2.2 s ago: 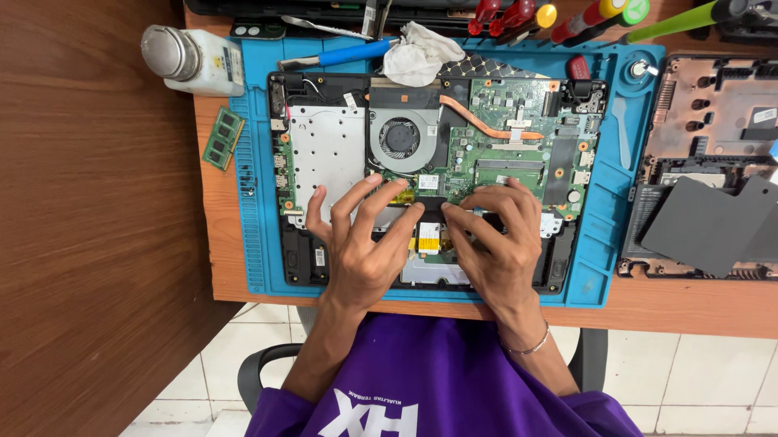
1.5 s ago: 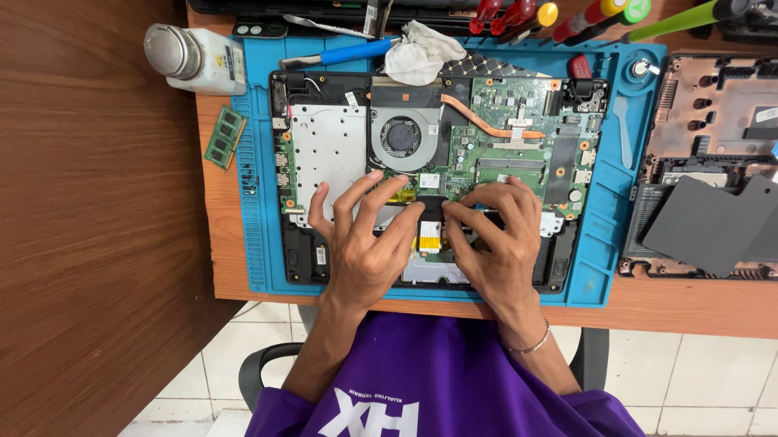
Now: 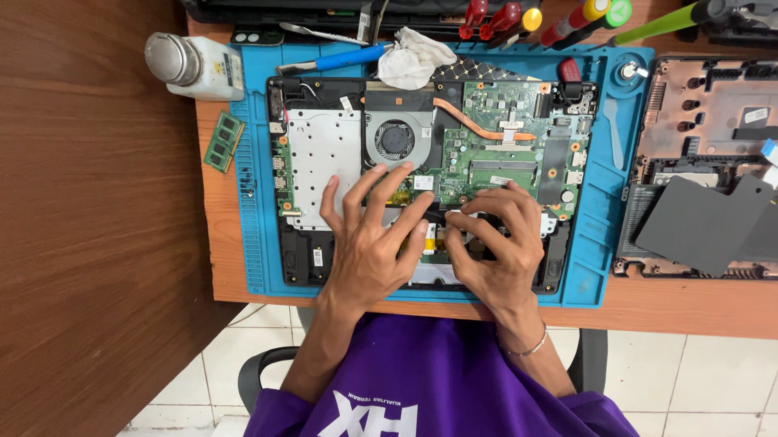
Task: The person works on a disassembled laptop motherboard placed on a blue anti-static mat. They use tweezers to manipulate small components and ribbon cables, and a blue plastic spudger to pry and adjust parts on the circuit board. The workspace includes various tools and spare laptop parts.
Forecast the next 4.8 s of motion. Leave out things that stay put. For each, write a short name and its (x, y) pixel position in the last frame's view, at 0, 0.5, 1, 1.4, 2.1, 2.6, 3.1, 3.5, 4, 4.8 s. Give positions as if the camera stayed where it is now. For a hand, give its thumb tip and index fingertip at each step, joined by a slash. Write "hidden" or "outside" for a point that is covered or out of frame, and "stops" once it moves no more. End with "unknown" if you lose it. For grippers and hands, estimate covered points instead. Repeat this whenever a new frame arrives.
thin black plastic strip: (434, 211) (433, 211) (434, 213) (434, 213) (435, 212) (436, 213) (434, 211) (442, 205) (468, 197) (541, 178)
left hand: (419, 221)/(424, 203) (416, 220)/(427, 200) (409, 217)/(423, 199) (408, 221)/(426, 201) (423, 227)/(426, 211) (426, 223)/(429, 206) (408, 212)/(407, 198) (398, 183)/(390, 183) (420, 175)/(418, 172) (501, 155)/(497, 150)
right hand: (453, 225)/(451, 216) (454, 225)/(452, 215) (455, 225)/(452, 215) (455, 224)/(453, 216) (453, 226)/(449, 217) (454, 225)/(452, 216) (454, 219)/(454, 211) (462, 213)/(463, 205) (490, 204)/(493, 194) (556, 190)/(565, 181)

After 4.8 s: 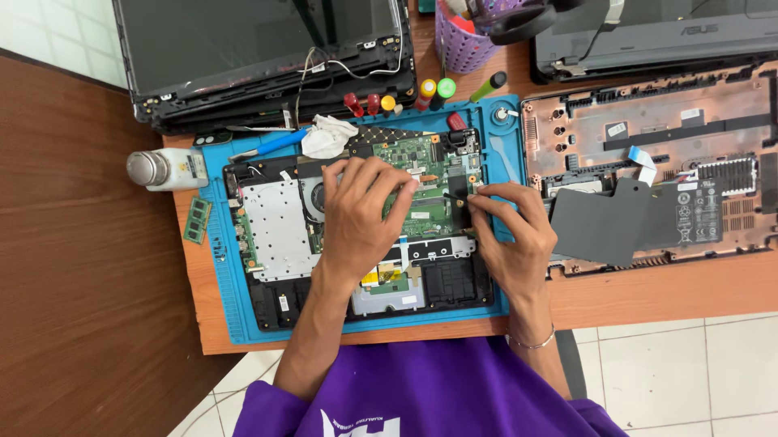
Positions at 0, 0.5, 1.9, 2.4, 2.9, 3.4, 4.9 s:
metal tweezers: hidden hidden (368, 182) (321, 249) (328, 265) (309, 264) (299, 260)
thin black plastic strip: (456, 197) (468, 173) (450, 189) (413, 227) stops
left hand: (414, 184)/(409, 181) (453, 83)/(432, 55) (353, 171)/(349, 173) (304, 244)/(306, 243) (337, 261)/(320, 256) (297, 267)/(293, 265) (287, 261)/(289, 259)
right hand: (473, 205)/(474, 196) (487, 182)/(488, 173) (465, 197)/(467, 188) (433, 233)/(430, 227) stops

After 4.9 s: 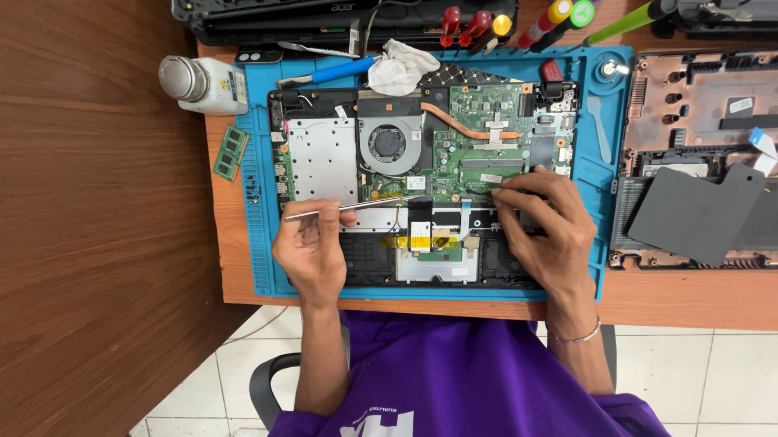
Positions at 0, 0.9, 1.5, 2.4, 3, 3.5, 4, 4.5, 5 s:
metal tweezers: (346, 208) (415, 134) (559, 62) (562, 64) (559, 64) (551, 67) (550, 72) (557, 73) (561, 64)
thin black plastic strip: (480, 192) (526, 168) (573, 138) stops
left hand: (333, 207)/(334, 205) (401, 136)/(396, 134) (555, 75)/(548, 66) (564, 74)/(557, 64) (564, 71)/(553, 65) (554, 75)/(548, 66) (554, 81)/(545, 73) (557, 88)/(553, 69) (560, 72)/(559, 57)
right hand: (501, 200)/(501, 191) (544, 182)/(550, 169) (589, 155)/(599, 140) (587, 157)/(596, 141) stops

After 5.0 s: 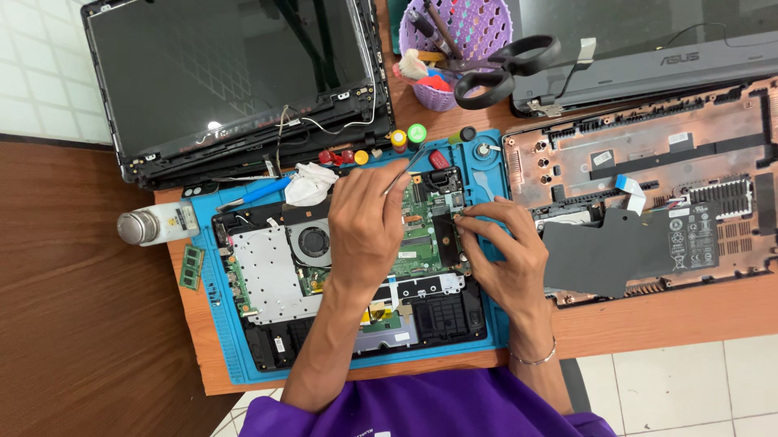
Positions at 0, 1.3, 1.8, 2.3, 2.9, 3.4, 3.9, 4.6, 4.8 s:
metal tweezers: (405, 171) (345, 192) (345, 190) (351, 192) (400, 176) (422, 154) (434, 147) (451, 138) (442, 142)
thin black plastic strip: (446, 217) (406, 227) (404, 220) (416, 212) (440, 215) stops
left hand: (405, 177)/(402, 167) (311, 194)/(335, 186) (307, 190)/(334, 185) (315, 191)/(340, 185) (401, 179)/(397, 172) (423, 156)/(418, 147) (436, 149)/(437, 142) (450, 146)/(446, 128) (431, 170)/(423, 137)
right hand: (460, 227)/(460, 218) (429, 239)/(423, 228) (429, 231)/(423, 220) (435, 219)/(433, 210) (456, 222)/(455, 212) (458, 226)/(458, 217) stops

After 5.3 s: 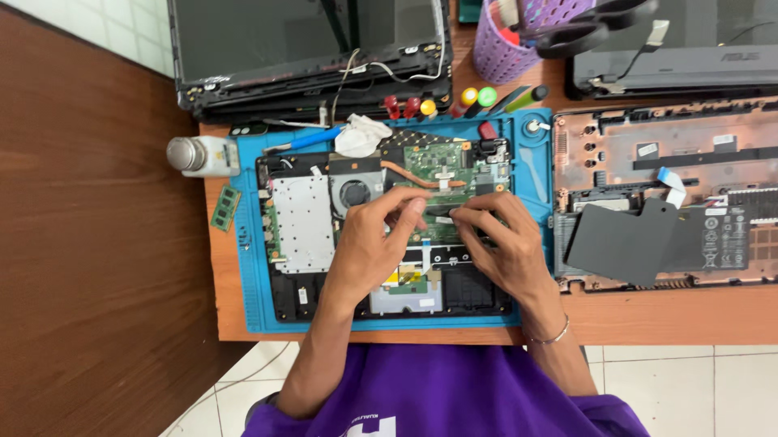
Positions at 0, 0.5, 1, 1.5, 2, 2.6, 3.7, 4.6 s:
thin black plastic strip: (439, 211) (419, 241) (403, 241) (388, 242) (386, 242) (388, 243) (388, 237) (389, 236)
left hand: (421, 204)/(428, 195) (407, 237)/(406, 228) (360, 243)/(359, 233) (377, 247)/(374, 231) (371, 245)/(371, 230) (374, 248)/(372, 246) (376, 241)/(369, 246) (378, 238)/(368, 245)
right hand: (460, 224)/(458, 212) (445, 259)/(427, 245) (432, 251)/(431, 232) (401, 255)/(402, 238) (403, 249)/(408, 244) (408, 253)/(408, 238) (400, 244)/(407, 243) (399, 239)/(410, 242)

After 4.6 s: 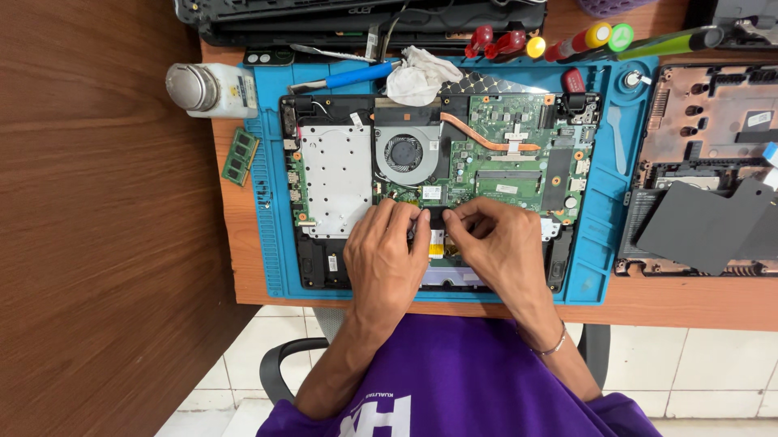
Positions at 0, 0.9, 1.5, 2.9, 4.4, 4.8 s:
left hand: (426, 213)/(414, 221) (426, 212)/(414, 224) (408, 226)/(411, 210) (422, 233)/(442, 206) (405, 245)/(440, 213) (392, 245)/(420, 214)
right hand: (448, 214)/(457, 218) (449, 212)/(457, 220) (449, 211)/(456, 219) (469, 218)/(472, 215) (454, 211)/(465, 209) (452, 209)/(465, 209)

